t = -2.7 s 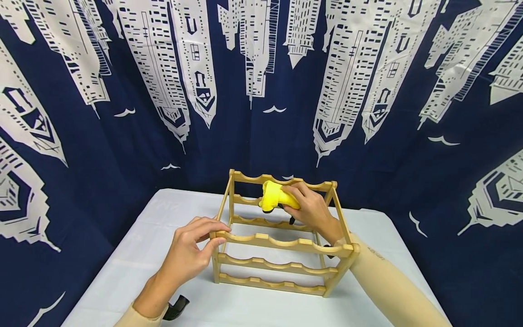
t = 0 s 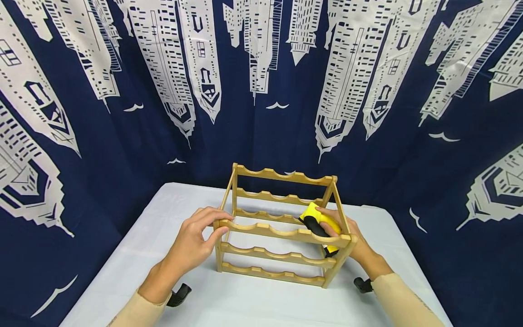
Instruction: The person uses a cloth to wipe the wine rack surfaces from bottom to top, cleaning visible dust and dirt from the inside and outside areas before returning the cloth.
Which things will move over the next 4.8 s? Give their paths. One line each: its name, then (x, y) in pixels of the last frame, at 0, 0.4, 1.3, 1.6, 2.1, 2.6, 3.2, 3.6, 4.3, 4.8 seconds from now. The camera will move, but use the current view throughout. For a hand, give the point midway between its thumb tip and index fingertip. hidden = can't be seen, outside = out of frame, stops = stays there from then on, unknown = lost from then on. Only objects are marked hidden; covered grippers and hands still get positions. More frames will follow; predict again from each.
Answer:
wooden wine rack: (283, 225) (283, 227) (283, 226) (282, 227) (270, 223) (264, 218) (263, 213) stops
yellow cloth with black trim: (320, 224) (336, 236) (362, 247) (362, 247) (355, 244) (350, 241) (334, 244) (308, 256) (285, 260) (280, 281)
left hand: (236, 225) (247, 224) (351, 240) (348, 240) (327, 241) (298, 236) (278, 233) stops
right hand: (325, 217) (344, 226) (363, 234) (366, 234) (364, 232) (360, 230) (343, 234) (318, 249) (290, 254) (284, 276)

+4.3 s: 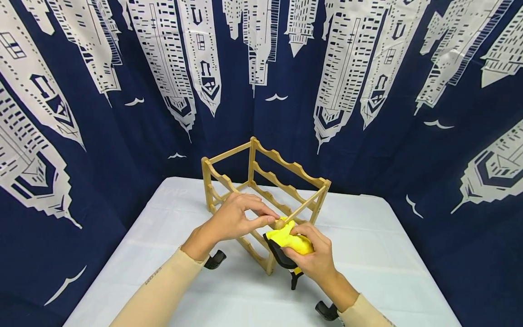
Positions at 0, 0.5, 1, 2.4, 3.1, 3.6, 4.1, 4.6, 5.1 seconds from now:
wooden wine rack: (265, 203) (265, 203) (265, 204) (270, 206) (295, 211) (290, 207) stops
yellow cloth with black trim: (288, 246) (283, 267) (282, 264) (308, 255) (298, 260) (278, 254) (271, 261) (264, 262) (267, 243)
left hand: (281, 221) (280, 219) (281, 219) (290, 232) (278, 231) (266, 222) stops
right hand: (292, 240) (286, 263) (288, 262) (312, 252) (303, 256) (284, 251) (275, 256) (264, 255) (269, 233)

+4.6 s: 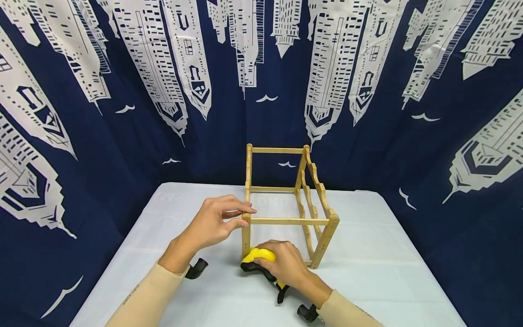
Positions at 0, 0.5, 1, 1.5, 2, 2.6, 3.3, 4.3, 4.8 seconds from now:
yellow cloth with black trim: (260, 262) (262, 242) (269, 248) (260, 265) (286, 264) (281, 266) (265, 260) (256, 224) (296, 223)
right hand: (260, 255) (264, 232) (269, 238) (263, 261) (293, 262) (288, 262) (270, 258) (264, 224) (305, 223)

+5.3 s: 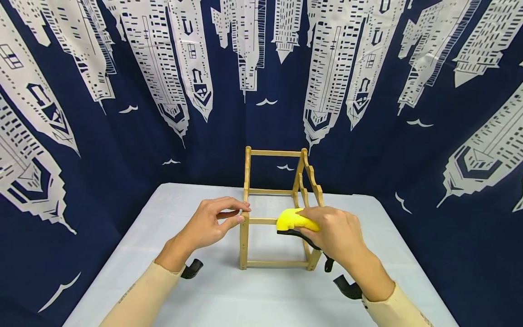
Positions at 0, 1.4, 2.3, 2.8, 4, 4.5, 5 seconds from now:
yellow cloth with black trim: (295, 223) (307, 207) (353, 209) (350, 214) (343, 223) (333, 229) (295, 243)
left hand: (252, 216) (267, 219) (339, 223) (333, 225) (282, 231) (276, 227) (275, 223)
right hand: (303, 222) (313, 200) (360, 198) (358, 203) (351, 212) (339, 221) (300, 237)

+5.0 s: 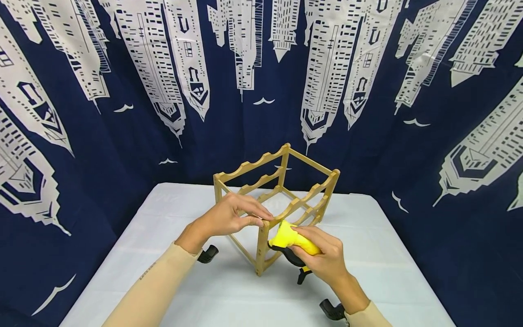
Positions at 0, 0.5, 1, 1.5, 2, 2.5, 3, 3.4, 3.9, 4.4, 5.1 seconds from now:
yellow cloth with black trim: (293, 243) (271, 244) (270, 246) (268, 250) (270, 258) (271, 272) (266, 270) (267, 253) (265, 253) (263, 274) (293, 260)
right hand: (298, 237) (277, 241) (277, 246) (276, 250) (279, 259) (279, 274) (274, 269) (277, 252) (276, 256) (274, 274) (300, 260)

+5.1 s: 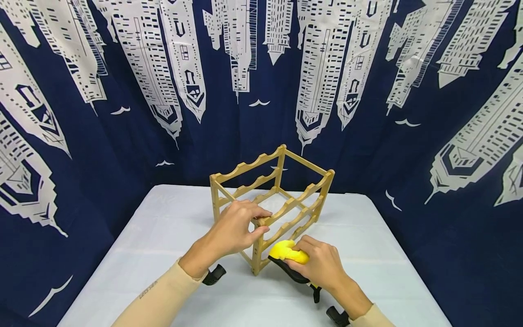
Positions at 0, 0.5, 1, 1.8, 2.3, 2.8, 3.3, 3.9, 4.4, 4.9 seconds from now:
wooden wine rack: (270, 207) (270, 205) (277, 202) (289, 205) stops
yellow cloth with black trim: (288, 258) (302, 247) (298, 248) (264, 251) (239, 246) (240, 251) (246, 252) (254, 252) (278, 253) (287, 254)
left hand: (276, 222) (266, 219) (254, 211) (250, 203) stops
right hand: (295, 258) (308, 246) (304, 247) (271, 251) (247, 242) (246, 246) (254, 248) (262, 247) (284, 250) (296, 250)

